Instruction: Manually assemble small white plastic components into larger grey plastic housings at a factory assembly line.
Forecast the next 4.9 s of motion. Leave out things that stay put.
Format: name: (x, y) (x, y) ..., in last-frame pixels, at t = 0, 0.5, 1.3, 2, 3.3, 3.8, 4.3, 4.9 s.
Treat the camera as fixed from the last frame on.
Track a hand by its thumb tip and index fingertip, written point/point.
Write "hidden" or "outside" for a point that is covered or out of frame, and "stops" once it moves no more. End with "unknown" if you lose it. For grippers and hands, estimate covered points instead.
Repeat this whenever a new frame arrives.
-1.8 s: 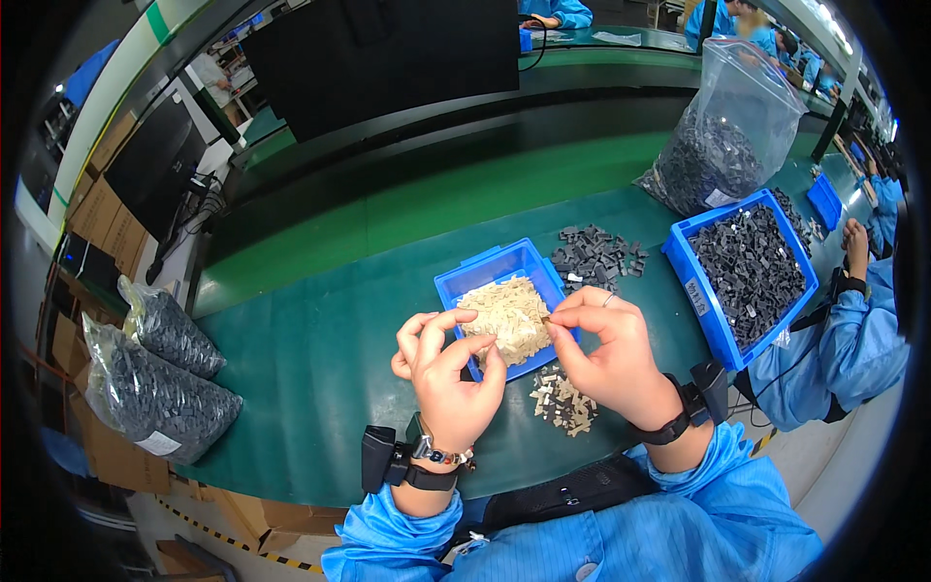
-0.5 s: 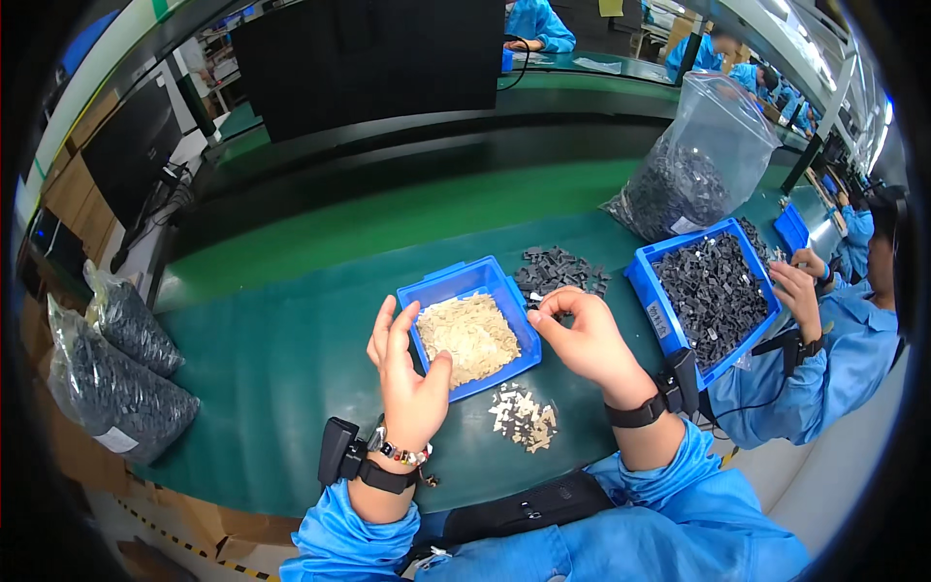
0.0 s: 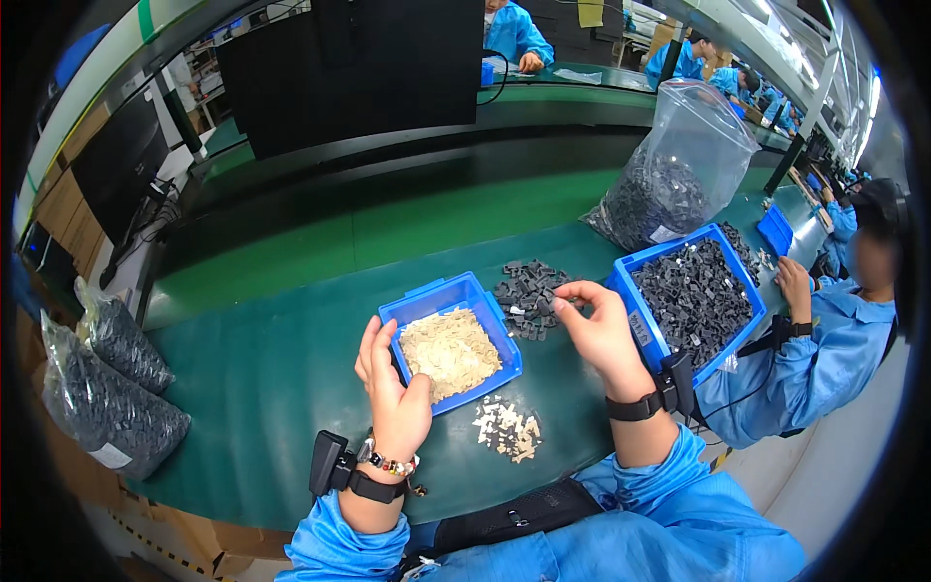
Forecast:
small dark grey plastic piece: hidden (526, 412) (499, 366) (454, 364) (452, 361) (454, 359) (446, 363) (435, 364)
left hand: (416, 378)/(391, 324) (412, 373)/(390, 319) (457, 393)/(457, 376) (448, 373)/(449, 369) (445, 370)/(446, 368) (447, 370)/(447, 362) (441, 372)/(441, 364) (434, 370)/(432, 368)
right hand: (554, 304)/(555, 295) (536, 424)/(532, 407) (501, 373)/(502, 371) (470, 375)/(459, 363) (470, 364)/(462, 355) (468, 364)/(465, 359) (463, 371)/(455, 366) (452, 373)/(448, 366)

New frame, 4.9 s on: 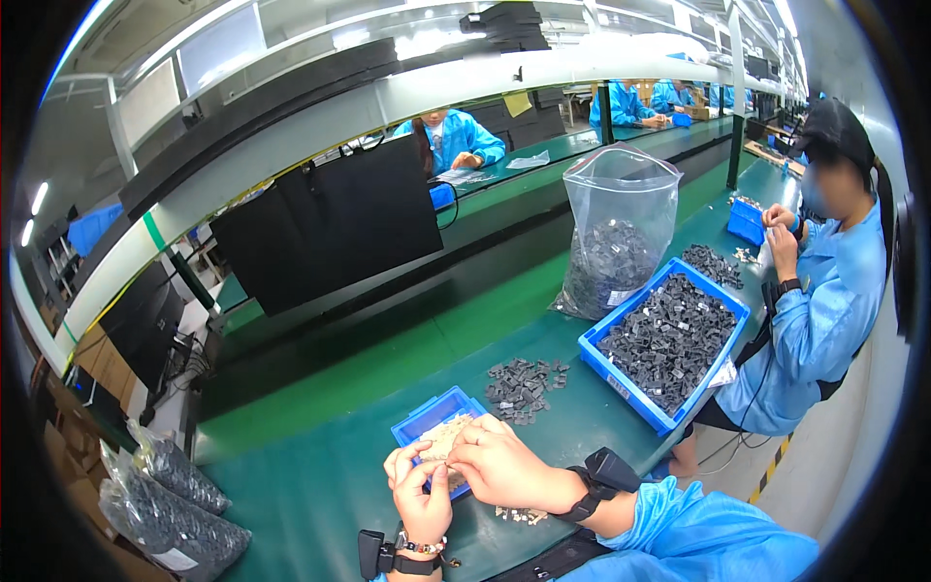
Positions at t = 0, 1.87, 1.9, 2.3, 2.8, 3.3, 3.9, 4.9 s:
small dark grey plastic piece: (445, 463) (458, 462) (459, 463) (522, 417) (516, 423) hidden hidden hidden
small dark grey plastic piece: hidden hidden hidden hidden hidden hidden (522, 482) (482, 466)
left hand: (446, 468)/(445, 466) (457, 473)/(459, 466) (458, 474)/(460, 466) (436, 467)/(412, 435) (441, 474)/(420, 433) (438, 469)/(410, 429) (441, 471)/(416, 434) (478, 476)/(475, 462)
right hand: (459, 467)/(454, 462) (469, 463)/(469, 458) (470, 464)/(470, 460) (521, 425)/(531, 425) (515, 430)/(527, 430) (533, 471)/(541, 466) (529, 486)/(526, 477) (500, 469)/(487, 464)

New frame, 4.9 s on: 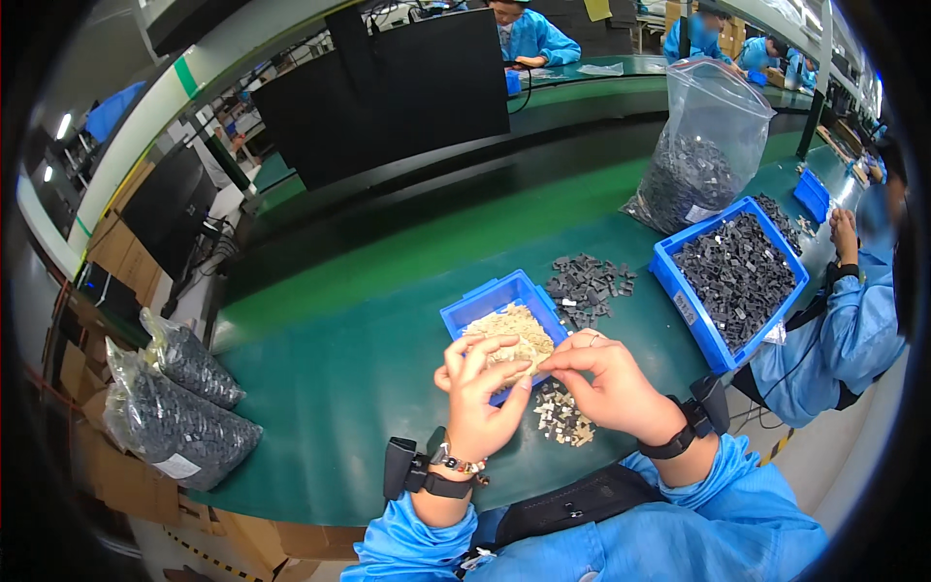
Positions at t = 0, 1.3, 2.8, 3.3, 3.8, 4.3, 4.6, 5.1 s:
small dark grey plastic piece: (535, 370) (512, 368) (506, 353) (512, 355) (516, 356) stops
left hand: (527, 381)/(527, 364) (511, 377)/(508, 376) (496, 357)/(493, 360) (503, 363)/(498, 364) (505, 365)/(503, 363) (511, 368)/(508, 365) stops
right hand: (555, 376)/(543, 368) (528, 375)/(520, 364) (539, 353)/(539, 349) (548, 358)/(538, 345) (540, 353)/(536, 346) (530, 365)/(528, 361) stops

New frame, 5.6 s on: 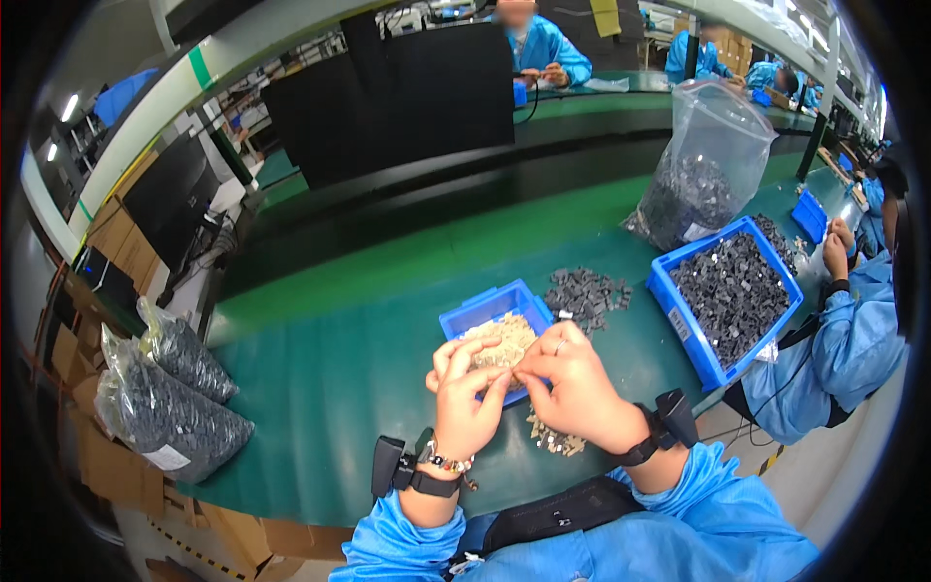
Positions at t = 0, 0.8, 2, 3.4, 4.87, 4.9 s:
small dark grey plastic piece: (512, 370) (526, 354) (514, 359) (530, 272) stops
left hand: (507, 379)/(511, 372) (490, 375)/(494, 368) (511, 371)/(510, 362) (490, 365)/(457, 326) (477, 360)/(445, 321) (476, 360)/(444, 322)
right hand: (528, 376)/(521, 373) (540, 358)/(535, 354) (526, 360)/(526, 355) (530, 276)/(537, 281) (574, 405)/(569, 395) (573, 406)/(568, 396)

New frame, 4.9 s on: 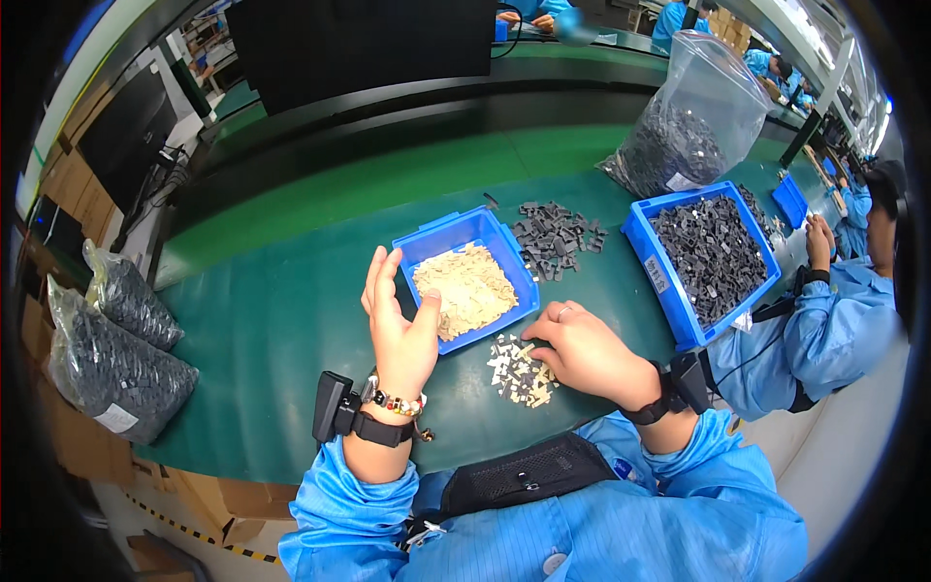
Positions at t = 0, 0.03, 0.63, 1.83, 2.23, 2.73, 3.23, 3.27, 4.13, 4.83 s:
small dark grey plastic piece: (527, 348) (527, 348) (526, 355) (457, 299) (454, 304) (460, 290) (459, 302) (460, 302) (461, 290) (463, 297)
left hand: (432, 295)/(397, 250) (431, 295)/(396, 250) (431, 296)/(400, 253) (452, 309)/(448, 306) (451, 311)/(448, 308) (450, 299)/(447, 296) (459, 311)/(455, 309) (459, 309)/(454, 307) (451, 296)/(445, 297) (462, 305)/(459, 300)
right hand: (538, 353)/(533, 341) (536, 353)/(531, 341) (530, 363)/(529, 351) (470, 305)/(462, 298) (479, 317)/(469, 309) (479, 295)/(477, 291) (472, 305)/(468, 301) (471, 305)/(466, 301) (491, 283)/(485, 275) (479, 296)/(474, 296)

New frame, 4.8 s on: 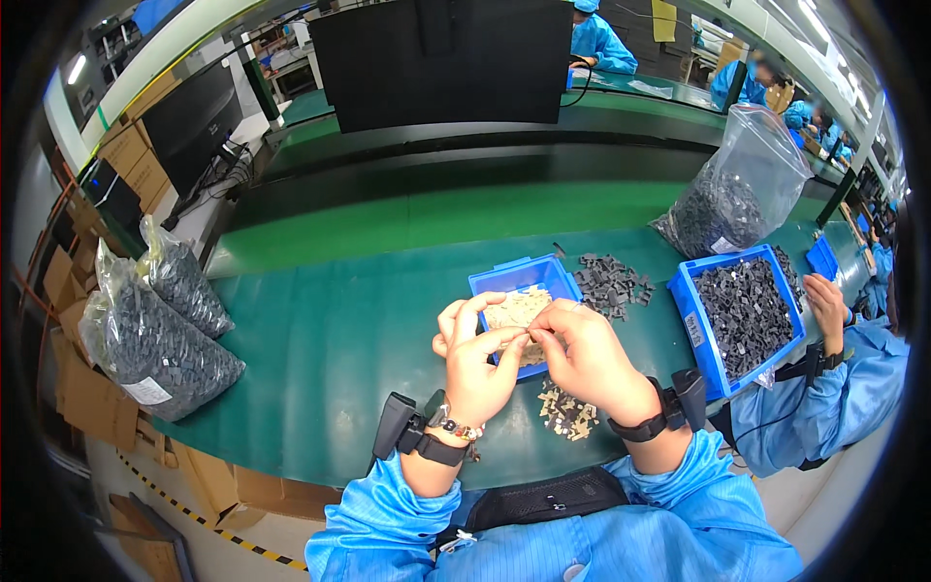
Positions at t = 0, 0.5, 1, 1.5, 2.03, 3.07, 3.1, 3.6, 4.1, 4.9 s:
small dark grey plastic piece: (527, 333) (528, 335) (550, 316) (529, 342) (530, 340) (587, 255) (585, 256) (567, 257) stops
left hand: (524, 340)/(521, 335) (518, 337)/(517, 336) (517, 342)/(514, 331) (523, 340)/(526, 345) (524, 348)/(526, 345) (506, 337)/(505, 310) (503, 336)/(499, 302) (507, 340)/(494, 296) stops
right hand: (542, 333)/(538, 333) (543, 338)/(538, 334) (561, 319)/(554, 317) (553, 349)/(537, 340) (556, 347)/(543, 338) (583, 264)/(585, 272) (583, 262)/(586, 271) (566, 265)/(570, 275) (564, 268)/(571, 274) (603, 405)/(598, 391)

